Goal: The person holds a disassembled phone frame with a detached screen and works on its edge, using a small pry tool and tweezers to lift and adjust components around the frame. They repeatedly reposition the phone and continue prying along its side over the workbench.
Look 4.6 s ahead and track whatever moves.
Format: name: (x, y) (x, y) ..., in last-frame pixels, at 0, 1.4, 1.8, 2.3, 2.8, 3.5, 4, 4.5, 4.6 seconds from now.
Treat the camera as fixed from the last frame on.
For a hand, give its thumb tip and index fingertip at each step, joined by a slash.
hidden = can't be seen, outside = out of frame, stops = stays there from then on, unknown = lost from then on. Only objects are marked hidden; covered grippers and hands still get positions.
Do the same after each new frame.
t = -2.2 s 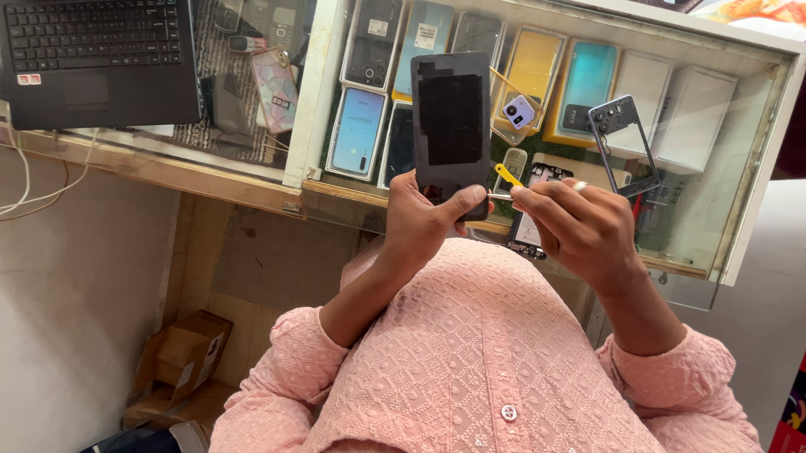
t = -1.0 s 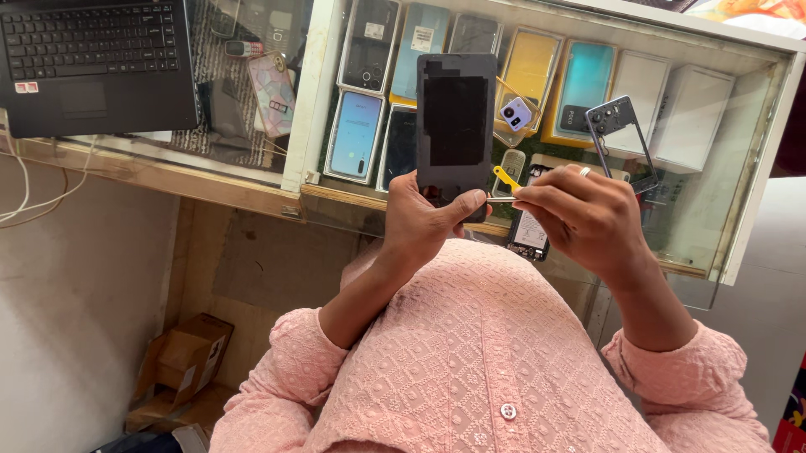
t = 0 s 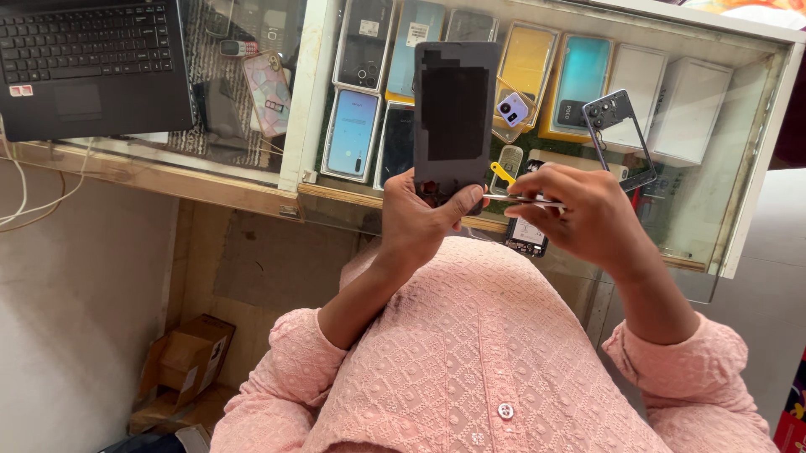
metal tweezers: (526, 201) (516, 198) (514, 198) (513, 204) (514, 202) (514, 200) (505, 200) stops
left hand: (481, 189)/(474, 185) (479, 188)/(477, 184) (479, 190)/(476, 187) (477, 188)/(475, 183) (476, 186)/(475, 179) (471, 183)/(468, 176) stops
right hand: (511, 210)/(518, 196) (514, 206)/(514, 195) (511, 205)/(511, 195) (503, 216)/(510, 203) (506, 206)/(511, 197) (499, 214)/(500, 196) (523, 197)/(507, 195) (508, 212)/(500, 192) (505, 210)/(503, 193)

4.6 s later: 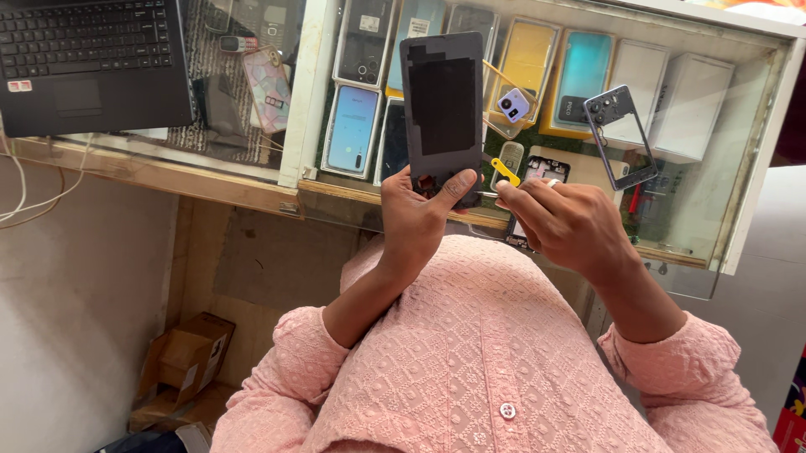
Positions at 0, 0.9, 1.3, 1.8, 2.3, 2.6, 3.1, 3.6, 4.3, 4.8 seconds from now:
black phone screen panel: (445, 120) (441, 118) (448, 119) (452, 118) (440, 113) (433, 111) (427, 112) (430, 119) (457, 135) (437, 116)
metal tweezers: (505, 196) (515, 193) (516, 198) (515, 197) (510, 206) (526, 190) (522, 188) (517, 200) (528, 204) (533, 207)
left hand: (469, 173)/(467, 169) (478, 181)/(472, 171) (471, 175)/(469, 169) (472, 174)/(471, 173) (470, 171)/(475, 171) (478, 180)/(483, 177) (477, 181)/(481, 176) (473, 185)/(477, 181) (482, 194)/(479, 185) (486, 186)/(490, 179)
right hand: (506, 206)/(504, 189) (505, 197)/(512, 188) (506, 207)/(515, 196) (517, 196)/(510, 192) (513, 210)/(501, 189) (525, 191)/(530, 181) (528, 184)/(516, 177) (515, 199)/(507, 190) (522, 211)/(515, 205) (520, 203)/(520, 193)

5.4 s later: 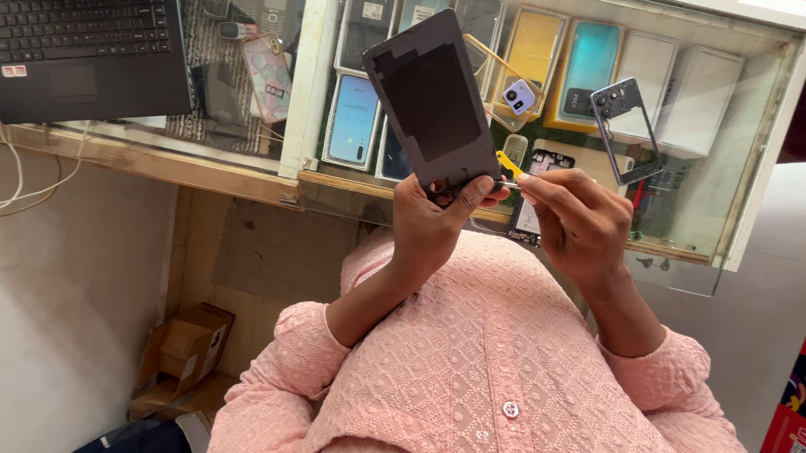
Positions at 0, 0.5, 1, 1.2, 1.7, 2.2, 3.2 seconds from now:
black phone screen panel: (433, 107) (426, 115) (433, 104) (422, 114) (410, 122) (406, 124) (439, 172)
metal tweezers: (526, 189) (516, 194) (531, 202) (530, 192) (513, 188) (515, 188) (540, 161)
right hand: (526, 186)/(523, 179) (518, 192)/(506, 183) (518, 194)/(521, 185) (522, 187)/(529, 186) (511, 192)/(512, 187) (512, 187)/(518, 180) (503, 160)/(497, 167)

